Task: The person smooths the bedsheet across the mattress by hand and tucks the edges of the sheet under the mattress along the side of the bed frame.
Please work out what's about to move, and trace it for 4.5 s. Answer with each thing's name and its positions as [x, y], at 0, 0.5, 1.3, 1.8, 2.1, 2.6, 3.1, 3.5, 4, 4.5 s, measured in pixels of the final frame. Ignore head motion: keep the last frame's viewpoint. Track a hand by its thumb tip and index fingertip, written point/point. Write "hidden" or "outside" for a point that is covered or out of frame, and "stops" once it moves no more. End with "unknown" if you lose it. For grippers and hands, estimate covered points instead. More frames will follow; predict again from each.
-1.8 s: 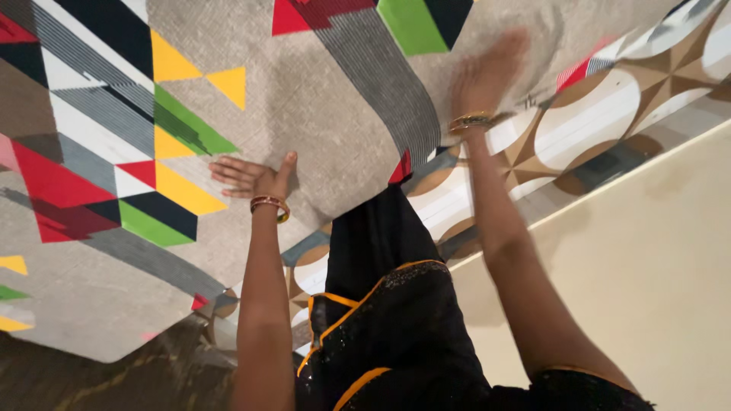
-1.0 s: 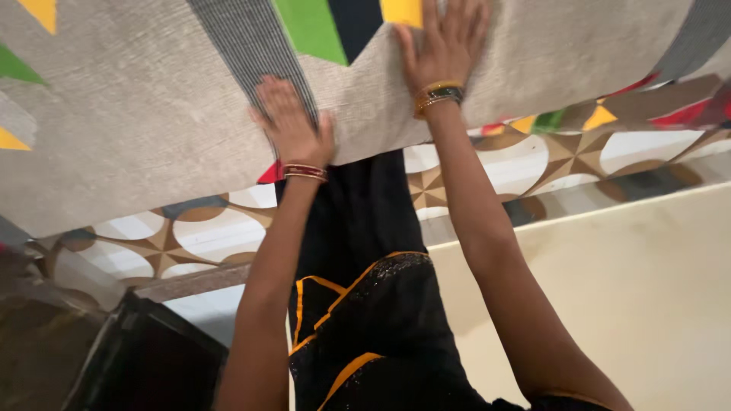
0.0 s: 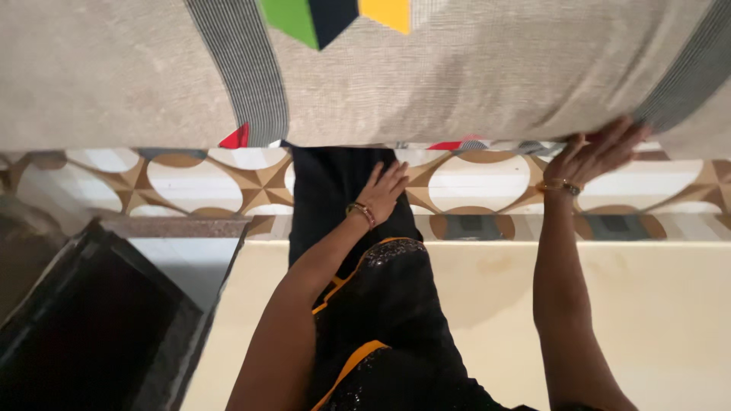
beige bedsheet with colorful geometric pattern: [343, 71] [315, 88] [323, 93] [323, 86] [323, 82] [292, 80] [299, 63] [300, 64] [313, 74] [273, 86]
left hand: [392, 198]/[407, 175] [278, 181]/[267, 156] [269, 142]/[265, 119] [270, 123]/[272, 116] [276, 136]/[267, 112] [287, 163]/[277, 139] [297, 135]/[301, 119] [296, 129]/[301, 126] [300, 122]/[299, 105] [237, 168]/[214, 139]
right hand: [573, 132]/[624, 116] [325, 197]/[304, 176] [290, 161]/[291, 125] [292, 149]/[296, 120] [276, 182]/[266, 149] [305, 160]/[306, 125] [303, 153]/[314, 133] [310, 138]/[315, 122] [301, 188]/[297, 153] [262, 173]/[243, 145]

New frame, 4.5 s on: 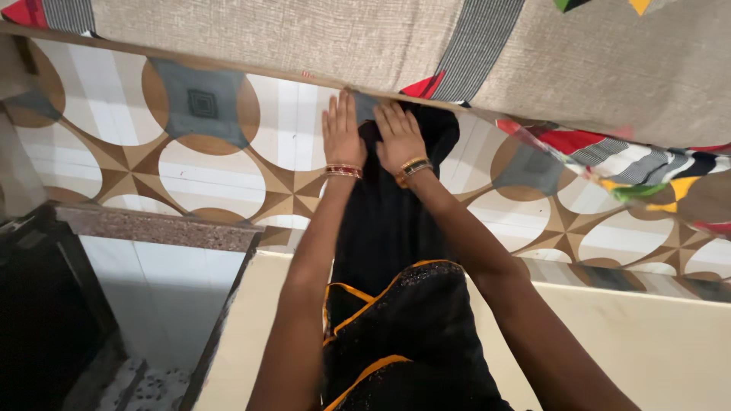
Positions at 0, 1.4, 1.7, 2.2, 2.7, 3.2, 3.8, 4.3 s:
beige bedsheet with colorful geometric pattern: [445, 51] [413, 20] [416, 36] [434, 33] [533, 50] [584, 64] [551, 68] [517, 88]
left hand: [356, 134]/[351, 95] [355, 93]/[347, 61] [346, 111]/[341, 86] [386, 145]/[387, 119] [558, 57]/[579, 22] [667, 149]/[686, 128] [583, 180]/[610, 157] [517, 159]/[522, 136]
right hand: [381, 145]/[380, 108] [308, 62]/[326, 14] [449, 56]/[476, 22] [490, 67]/[513, 34] [592, 84]/[617, 58] outside [621, 160]/[651, 144] [561, 138]/[547, 135]

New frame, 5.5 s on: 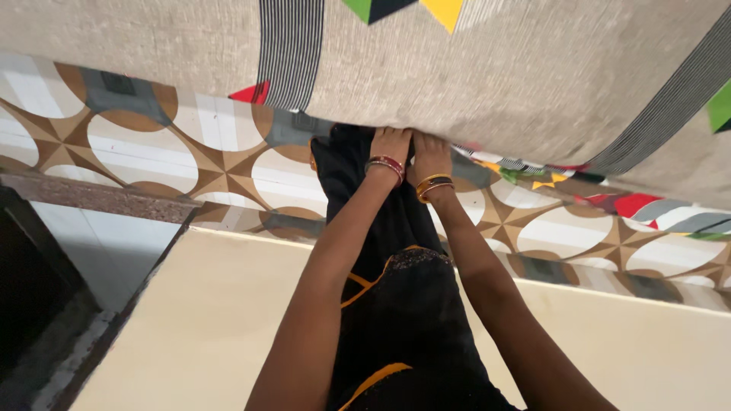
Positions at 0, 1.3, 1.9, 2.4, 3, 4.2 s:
beige bedsheet with colorful geometric pattern: [411, 69] [378, 62] [330, 42] [326, 11] outside [366, 37]
left hand: [406, 137]/[408, 130] [380, 153]/[401, 128] [310, 142]/[320, 112] [322, 125]/[325, 118] [315, 124]/[323, 114] [332, 107]/[323, 86]
right hand: [409, 162]/[417, 128] [409, 145]/[409, 130] [393, 146]/[408, 129] [333, 135]/[341, 110] [328, 119]/[340, 102] [332, 111]/[337, 103]

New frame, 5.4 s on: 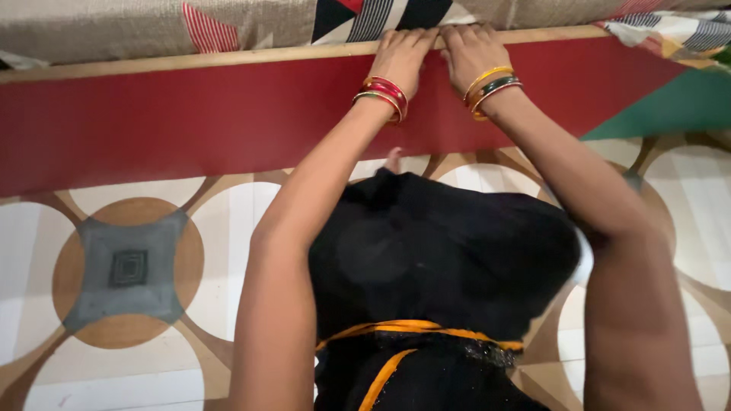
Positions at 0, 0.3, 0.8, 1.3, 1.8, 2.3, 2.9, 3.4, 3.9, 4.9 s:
beige bedsheet with colorful geometric pattern: [365, 21] outside outside outside outside outside outside outside outside outside
left hand: [416, 61]/[432, 28] [413, 59]/[428, 31] [418, 85]/[432, 41] [417, 91]/[436, 65] [352, 15]/outside [350, 12]/outside [349, 12]/outside [299, 3]/outside outside outside
right hand: [444, 53]/[447, 30] [450, 51]/[447, 36] [451, 58]/[450, 38] [473, 47]/[477, 30] [407, 4]/outside [414, 4]/outside outside outside outside [363, 40]/[352, 29]

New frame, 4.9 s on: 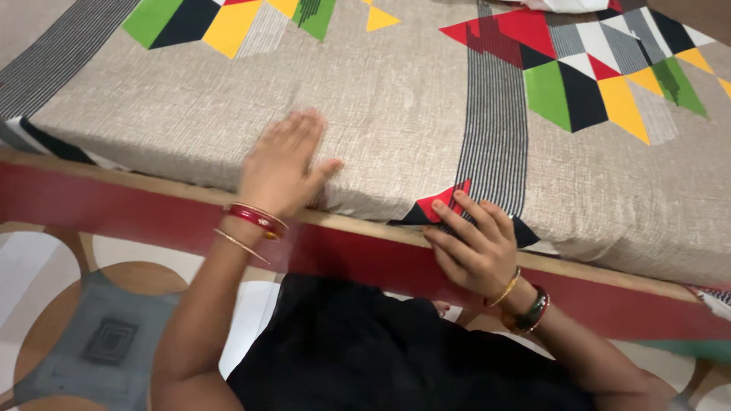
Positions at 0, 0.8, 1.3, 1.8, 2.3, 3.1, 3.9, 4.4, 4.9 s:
beige bedsheet with colorful geometric pattern: [400, 114] [380, 110] [366, 110] [370, 111] [411, 104] [427, 109] [464, 121] [529, 141] [539, 143]
left hand: [335, 162]/[312, 114] [183, 124]/[159, 97] [183, 126]/[160, 98] [177, 117]/[133, 92] [467, 200]/[457, 136] [421, 199]/[408, 169] [414, 204]/[422, 188] [511, 223]/[533, 185] [551, 233]/[559, 213]
right hand: [436, 237]/[430, 228] [253, 166]/[265, 109] [459, 142]/[476, 114] [551, 157]/[576, 120] [446, 225]/[473, 141] [468, 222]/[479, 174] [480, 222]/[464, 187] [596, 216]/[632, 173] [608, 235]/[615, 226]

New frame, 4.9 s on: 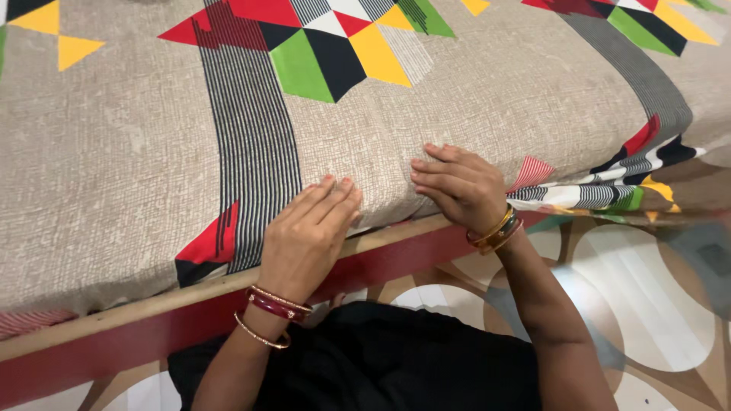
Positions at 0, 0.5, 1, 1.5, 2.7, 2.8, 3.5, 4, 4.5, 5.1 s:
beige bedsheet with colorful geometric pattern: [314, 126] [314, 130] [313, 134] [247, 150] [184, 156] [182, 156] [150, 163] [140, 164] [124, 172] [114, 166]
left hand: [358, 214]/[356, 191] [366, 227]/[353, 169] [357, 215]/[360, 188] [301, 238]/[277, 183] [258, 244]/[247, 202] [257, 243]/[248, 204] [203, 262]/[175, 214] [184, 260]/[172, 230] [181, 263]/[154, 219] [182, 259]/[163, 229]
right hand: [417, 186]/[417, 175] [366, 231]/[376, 159] [370, 215]/[368, 185] [333, 241]/[324, 169] [278, 240]/[261, 197] [280, 237]/[264, 200] [235, 257]/[222, 198] [240, 242]/[214, 223] [196, 267]/[173, 215] [200, 248]/[175, 225]

